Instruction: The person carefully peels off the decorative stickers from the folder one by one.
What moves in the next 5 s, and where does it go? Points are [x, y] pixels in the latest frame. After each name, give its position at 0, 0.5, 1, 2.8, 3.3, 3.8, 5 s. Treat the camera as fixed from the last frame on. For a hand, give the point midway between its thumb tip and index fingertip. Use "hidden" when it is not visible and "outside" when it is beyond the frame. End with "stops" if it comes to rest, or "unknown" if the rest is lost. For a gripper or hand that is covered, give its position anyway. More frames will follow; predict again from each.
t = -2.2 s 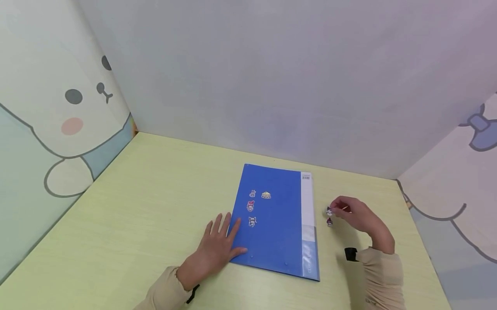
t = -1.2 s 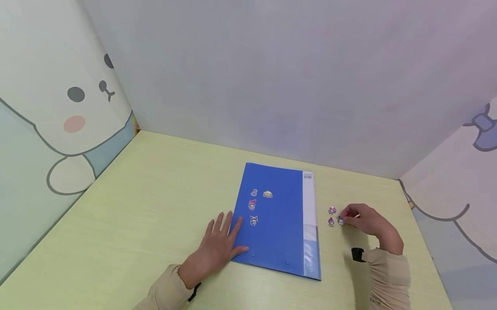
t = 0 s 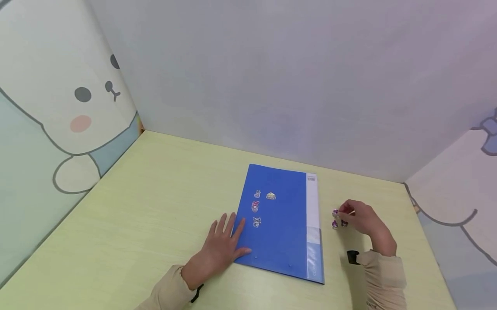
right hand: [343, 217] [331, 209] [317, 206] [284, 208] [275, 212] [267, 215] [260, 223]

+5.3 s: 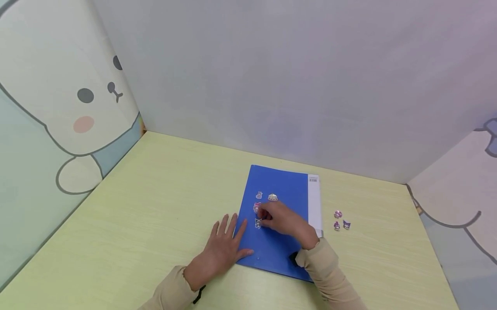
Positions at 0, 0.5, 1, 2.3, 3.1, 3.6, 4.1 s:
white and dark pointy-eared character sticker: [258, 223] [258, 223] [258, 224] [267, 220] [281, 218] [289, 217] [298, 218]
right hand: [260, 224] [259, 222] [259, 225] [269, 221] [284, 220] [292, 219] [302, 221]

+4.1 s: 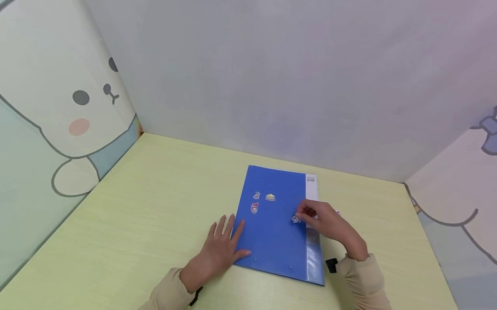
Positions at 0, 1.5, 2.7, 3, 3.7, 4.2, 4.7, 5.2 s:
white and dark pointy-eared character sticker: [296, 218] [323, 227] [344, 233] stops
right hand: [299, 221] [329, 228] [348, 234] [348, 235] [348, 234] [344, 233] [337, 233] [323, 238]

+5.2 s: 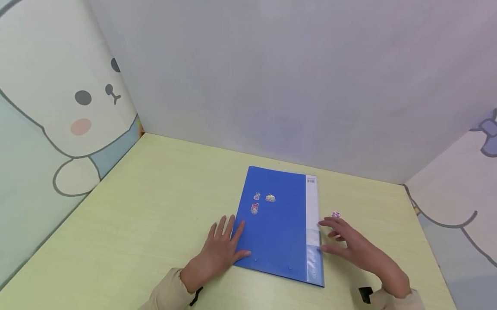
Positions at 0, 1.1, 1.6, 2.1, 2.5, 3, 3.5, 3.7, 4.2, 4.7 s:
left hand: [246, 242] [246, 241] [243, 238] [244, 226] [248, 220] [248, 213] [252, 208] [253, 207] stops
right hand: [322, 239] [311, 248] stops

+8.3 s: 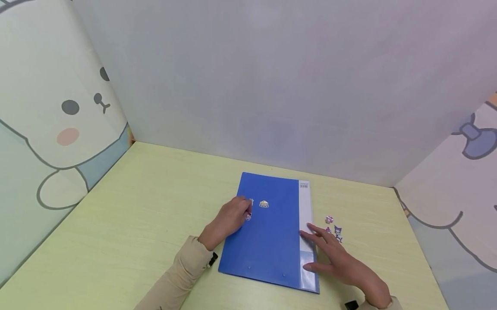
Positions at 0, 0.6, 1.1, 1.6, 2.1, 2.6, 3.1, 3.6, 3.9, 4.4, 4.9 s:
pink hooded bunny sticker: [248, 215] [248, 215] [248, 216] [249, 215] [248, 216] [246, 214] [240, 212] [232, 209] [228, 208] [221, 206] [217, 206]
left hand: [249, 215] [248, 216] [248, 219] [250, 217] [249, 218] [246, 216] [240, 212] [233, 208] [229, 206] [221, 205] [216, 204]

